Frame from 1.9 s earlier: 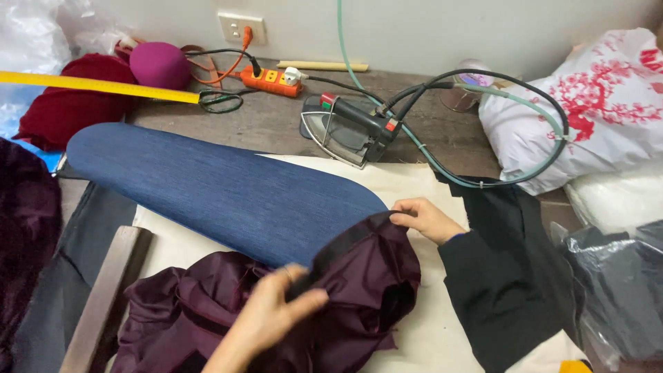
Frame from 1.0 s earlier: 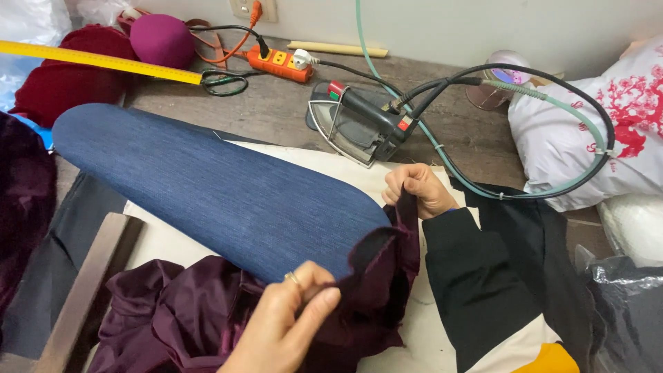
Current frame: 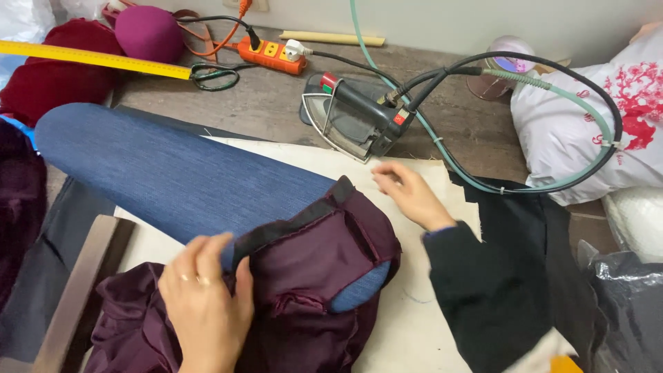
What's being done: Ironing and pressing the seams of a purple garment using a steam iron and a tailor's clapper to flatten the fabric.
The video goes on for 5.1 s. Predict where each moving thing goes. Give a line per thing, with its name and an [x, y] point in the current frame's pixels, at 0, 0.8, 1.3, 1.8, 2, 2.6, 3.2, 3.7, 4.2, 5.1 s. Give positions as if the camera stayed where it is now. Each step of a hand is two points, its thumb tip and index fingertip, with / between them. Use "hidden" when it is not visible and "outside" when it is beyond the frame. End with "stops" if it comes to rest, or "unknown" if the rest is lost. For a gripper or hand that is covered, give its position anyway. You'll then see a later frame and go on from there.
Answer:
purple garment with dark collar band: [269, 295] [279, 274] [284, 243] [255, 251] [241, 276] [235, 283] [212, 301] [224, 305] stops
steam iron: [350, 116] [350, 116] [350, 116] [343, 115] [362, 116] [457, 266] [412, 305] [392, 307] [471, 351] [379, 270]
wooden tailor's clapper: [78, 298] [78, 298] [78, 298] [78, 298] [78, 298] [78, 298] [78, 298] [78, 298] [57, 265] [108, 177]
left hand: [251, 263]/[234, 242] [282, 243]/[271, 235] [259, 214]/[250, 218] [257, 211]/[246, 218] [256, 212]/[245, 218] [328, 306]/[320, 295] [308, 324]/[302, 316] [104, 279]/[68, 270] [93, 294]/[42, 277] [146, 194]/[122, 149]
right hand: [375, 180]/[370, 177] [383, 208]/[374, 201] [376, 111]/[378, 96] [323, 89]/[343, 102] [347, 80]/[365, 99] [471, 237]/[490, 263] [427, 273]/[433, 275] [404, 260]/[431, 278] [484, 298]/[491, 318] [396, 194]/[387, 176]

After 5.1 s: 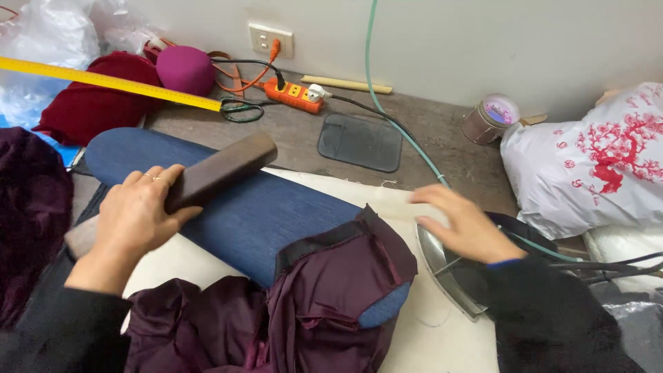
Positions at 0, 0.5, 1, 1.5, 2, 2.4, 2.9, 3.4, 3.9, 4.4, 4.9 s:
purple garment with dark collar band: [285, 311] [304, 322] [325, 324] [323, 338] [324, 336] [273, 315] [274, 307] [265, 303] [264, 301] [262, 304] [264, 307]
left hand: [200, 211]/[183, 170] [361, 244]/[342, 215] [370, 239]/[360, 226] [364, 233]/[359, 227] [363, 234]/[363, 232] [367, 261]/[372, 242] [363, 258]/[372, 235] [360, 250]/[369, 242] [365, 248]/[370, 239] [366, 243]/[370, 238] [366, 252]/[373, 245]
right hand: [421, 220]/[412, 205] [371, 223]/[366, 219] [377, 221]/[369, 220] [374, 227]/[369, 221] [382, 230]/[375, 227] [405, 219]/[384, 217] [395, 216]/[385, 213] [384, 250]/[378, 235] [379, 239]/[379, 239] [381, 239]/[379, 236] [402, 237]/[386, 236]

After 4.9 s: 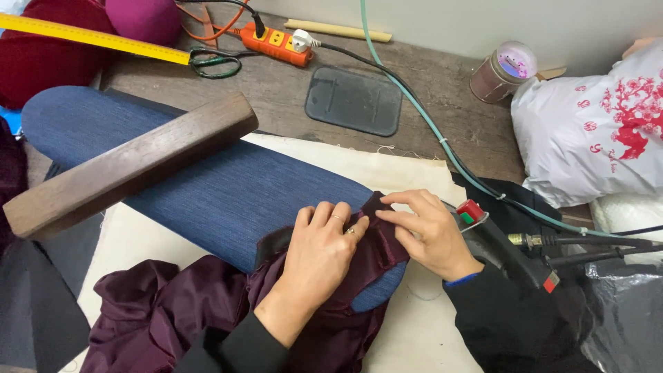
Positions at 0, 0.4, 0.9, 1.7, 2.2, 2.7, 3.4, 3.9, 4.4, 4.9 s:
purple garment with dark collar band: [238, 300] [273, 322] [252, 322] [279, 327] [260, 303] [258, 299] [239, 307] [231, 318] [184, 328] [237, 342]
steam iron: [480, 242] [480, 242] [480, 242] [480, 242] [480, 242] [480, 242] [484, 247] [429, 260] [389, 246] [402, 251]
left hand: [356, 234]/[364, 225] [323, 245]/[329, 227] [267, 239]/[264, 255] [322, 258]/[322, 243] [355, 272]/[361, 225] [352, 270]/[361, 222] [357, 268]/[359, 224] [356, 274]/[357, 227] [282, 282]/[282, 243] [163, 177]/[123, 128]
right hand: [397, 217]/[378, 216] [390, 228]/[364, 226] [393, 231]/[364, 225] [393, 238]/[365, 227] [399, 238]/[373, 231] [480, 202]/[468, 190] [491, 213]/[510, 242] [448, 232]/[454, 232] [401, 233]/[441, 227] [405, 235]/[453, 229]

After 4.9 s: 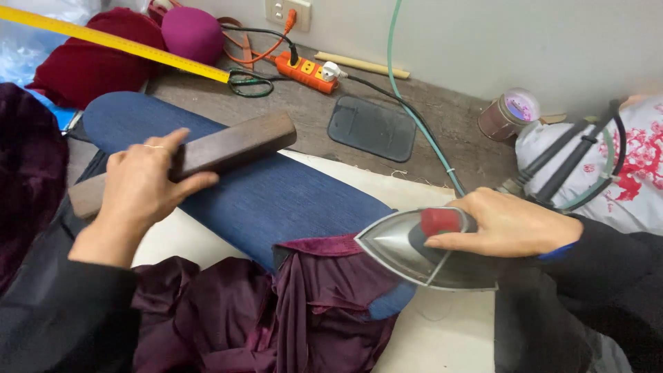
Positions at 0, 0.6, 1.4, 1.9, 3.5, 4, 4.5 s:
purple garment with dark collar band: [269, 311] [269, 311] [269, 311] outside outside outside outside
steam iron: [435, 249] [492, 291] [504, 340] stops
wooden tailor's clapper: [186, 163] [343, 228] [207, 170] [208, 183] stops
left hand: [213, 176]/[184, 131] [347, 258]/[371, 211] [239, 194]/[229, 147] [294, 313]/[283, 300] outside [264, 357]/[253, 353] [277, 329]/[281, 305]
right hand: [427, 244]/[470, 241] [495, 255]/[516, 291] [460, 244]/[460, 232] [403, 260]/[389, 249] [431, 308]/[415, 311] [416, 310]/[411, 292] [424, 285]/[419, 279]

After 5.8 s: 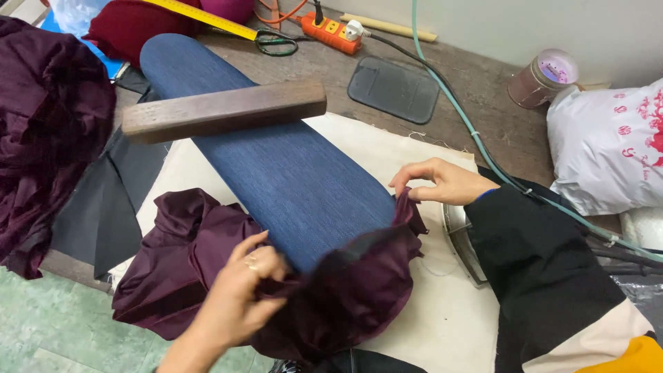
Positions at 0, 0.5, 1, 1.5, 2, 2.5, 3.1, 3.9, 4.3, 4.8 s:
purple garment with dark collar band: [285, 290] [276, 268] [274, 262] [260, 261] [271, 264] [256, 269] [264, 276] [254, 262] [257, 266] [246, 275]
steam iron: [462, 243] [462, 243] [462, 243] [462, 243] [462, 243] [462, 243] [462, 243] [462, 243] [462, 243] [479, 238]
left hand: [281, 293]/[275, 285] [277, 231]/[291, 231] [293, 250]/[279, 214] [238, 260]/[248, 213] [288, 238]/[300, 242] [287, 250]/[277, 228] [304, 245]/[322, 232] [346, 285]/[353, 241] [370, 279]/[364, 234] [382, 277]/[374, 230]
right hand: [412, 195]/[400, 199] [392, 193]/[394, 196] [368, 235]/[368, 223] [372, 239]/[370, 222] [386, 244]/[378, 236] [385, 250]/[376, 242] [377, 260]/[370, 247] [381, 253]/[370, 228] [488, 210]/[488, 192] [491, 211]/[502, 228]

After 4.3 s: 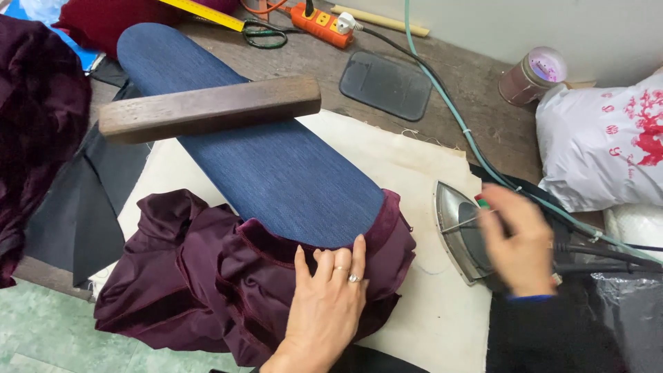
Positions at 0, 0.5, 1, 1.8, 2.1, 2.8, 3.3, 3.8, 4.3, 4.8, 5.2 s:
purple garment with dark collar band: [254, 285] [241, 292] [238, 294] [179, 317] [154, 318] [154, 318] [154, 318] [154, 318] [181, 345] outside [263, 367]
steam iron: [479, 236] [480, 241] [451, 222] [362, 259] [309, 265] [464, 279] [475, 278] [479, 266] stops
wooden tailor's clapper: [210, 110] [210, 110] [210, 110] [210, 110] [210, 110] [212, 115] [327, 245] [230, 105] stops
left hand: [367, 283]/[360, 238] [378, 280]/[370, 233] [360, 289]/[359, 249] [272, 269]/[282, 243] [197, 145]/[201, 127] [233, 143]/[215, 101] [343, 267]/[350, 220] [255, 124]/[254, 75] [274, 261]/[265, 246] [331, 285]/[288, 300] [303, 324]/[296, 273]
right hand: [484, 212]/[483, 194] [484, 211]/[494, 227] [475, 202]/[496, 216] [393, 276]/[429, 256] [331, 286]/[378, 268] [489, 242]/[522, 277] [476, 233]/[500, 271] [481, 203]/[484, 197] [299, 258]/[289, 235] [432, 324]/[447, 313] [418, 289]/[439, 297]

